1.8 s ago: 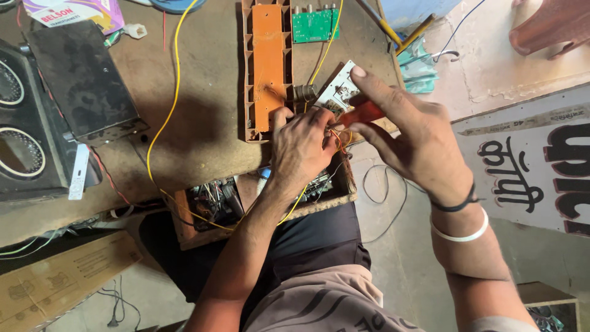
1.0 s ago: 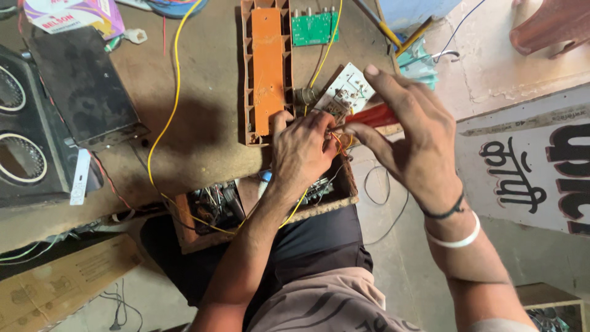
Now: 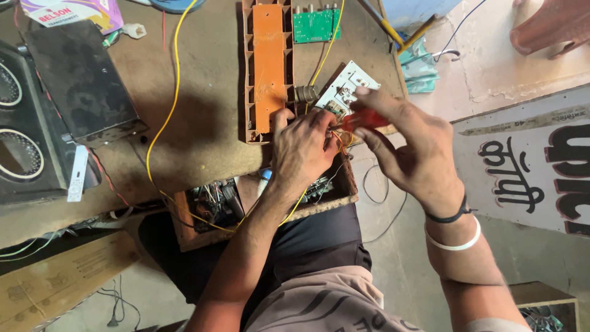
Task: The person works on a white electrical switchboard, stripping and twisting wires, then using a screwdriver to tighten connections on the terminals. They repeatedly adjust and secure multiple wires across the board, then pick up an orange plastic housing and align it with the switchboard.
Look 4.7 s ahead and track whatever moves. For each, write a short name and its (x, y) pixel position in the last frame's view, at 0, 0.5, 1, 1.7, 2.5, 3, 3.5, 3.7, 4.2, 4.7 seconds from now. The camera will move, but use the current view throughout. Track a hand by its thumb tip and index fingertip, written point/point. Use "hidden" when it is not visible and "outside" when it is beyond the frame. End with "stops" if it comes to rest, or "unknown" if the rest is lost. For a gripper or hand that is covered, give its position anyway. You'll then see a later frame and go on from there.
red-handled screwdriver: (361, 120) (363, 117) (365, 110) (378, 113) (358, 118) (367, 106) (352, 124) (364, 120) (357, 128) (375, 95)
right hand: (354, 128)/(363, 84) (357, 127)/(367, 89) (355, 118)/(367, 81) (355, 115)/(375, 89) (355, 131)/(352, 81) (341, 118)/(376, 85) (350, 132)/(350, 99) (362, 116)/(375, 91) (360, 141)/(351, 106) (362, 104)/(393, 70)

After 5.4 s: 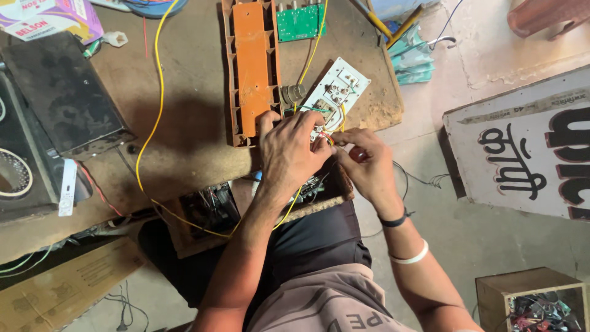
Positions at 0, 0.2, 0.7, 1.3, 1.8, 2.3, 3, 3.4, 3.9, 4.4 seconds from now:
red-handled screwdriver: (358, 154) (351, 148) (351, 151) (370, 183) (349, 185) (334, 174) (333, 186) (363, 185) stops
white switchboard panel: (328, 105) (327, 105) (331, 109) (328, 112) (318, 121) stops
thin black wire: (402, 172) (402, 172) (402, 172) (402, 172) (402, 172) (385, 138) (373, 129) (371, 127) (370, 126) (393, 131)
left hand: (325, 139)/(320, 121) (323, 136)/(321, 121) (318, 124)/(322, 120) (321, 127)/(322, 117) (298, 136)/(296, 128) (316, 189)/(313, 171) (308, 185)/(304, 178) (305, 190)/(298, 190) (323, 190)/(315, 195) (296, 178)/(297, 188)
right hand: (335, 153)/(337, 139) (332, 143)/(338, 135) (332, 144)/(339, 139) (352, 177)/(352, 173) (337, 188)/(334, 163) (327, 168)/(329, 161) (318, 182)/(319, 171) (311, 195)/(319, 190) (327, 191)/(332, 193) (336, 191)/(346, 198)

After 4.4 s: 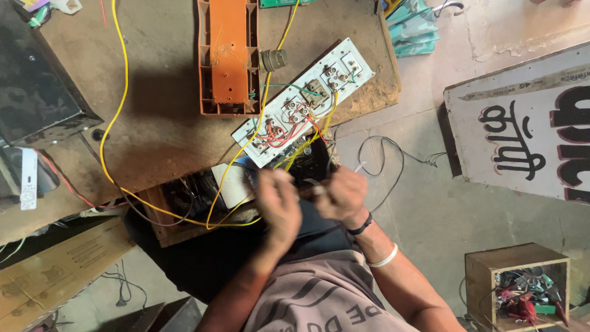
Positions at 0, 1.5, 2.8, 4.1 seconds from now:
red-handled screwdriver: (348, 177) (329, 192) (325, 191) (325, 187)
thin black wire: (371, 137) (329, 147) (330, 146) (335, 145)
left hand: (277, 169)/(279, 180) (300, 185)/(295, 175) (307, 176)/(308, 169) (301, 172)/(302, 167)
right hand: (319, 184)/(330, 191) (306, 183)/(304, 181) (307, 177)/(308, 175) (305, 179)/(313, 160)

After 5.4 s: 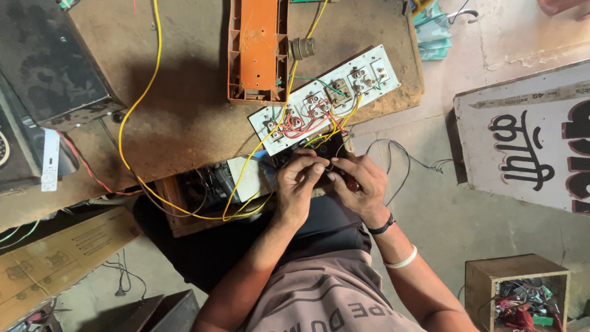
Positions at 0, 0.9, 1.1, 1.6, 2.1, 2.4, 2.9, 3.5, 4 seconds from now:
red-handled screwdriver: (352, 183) (429, 122) (436, 109) (415, 108) (413, 105) (405, 108) (399, 117) stops
white switchboard panel: (324, 100) (324, 100) (322, 101) (305, 111) (306, 114) (299, 116) (295, 121) (299, 115) (300, 114)
thin black wire: (378, 140) (378, 156) (381, 150) (379, 144) (385, 146) (375, 120) (369, 125) stops
left hand: (323, 168)/(326, 166) (389, 98)/(373, 48) (365, 115)/(368, 65) (356, 123)/(356, 84) (379, 90)/(376, 83) (379, 94)/(374, 88) (378, 97)/(373, 93) (353, 83)/(371, 61) (351, 82)/(370, 60)
right hand: (330, 171)/(337, 159) (418, 95)/(424, 94) (417, 84)/(419, 82) (387, 94)/(390, 92) (388, 91)/(388, 91) (379, 100)/(381, 89) (377, 100)/(379, 98) stops

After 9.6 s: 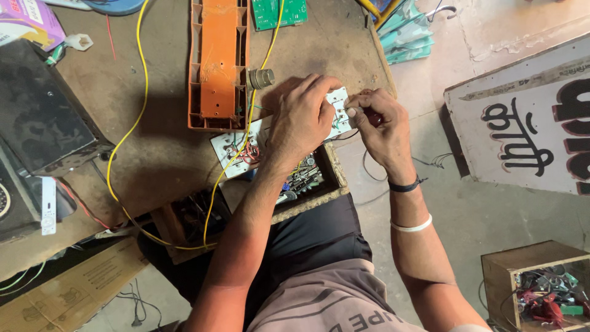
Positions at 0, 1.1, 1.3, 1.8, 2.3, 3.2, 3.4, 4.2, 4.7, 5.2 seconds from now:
red-handled screwdriver: (374, 119) (374, 123) (374, 124) (373, 124) (373, 123) (373, 124) (372, 125) (375, 127) stops
left hand: (326, 101)/(335, 84) (347, 114)/(336, 106) (340, 114)/(340, 105) (334, 109)/(335, 97) (330, 108)/(335, 97) (343, 103)/(330, 101) (339, 103)/(329, 100) (339, 114)/(338, 107) (335, 113)/(336, 104) (335, 105)/(333, 101)

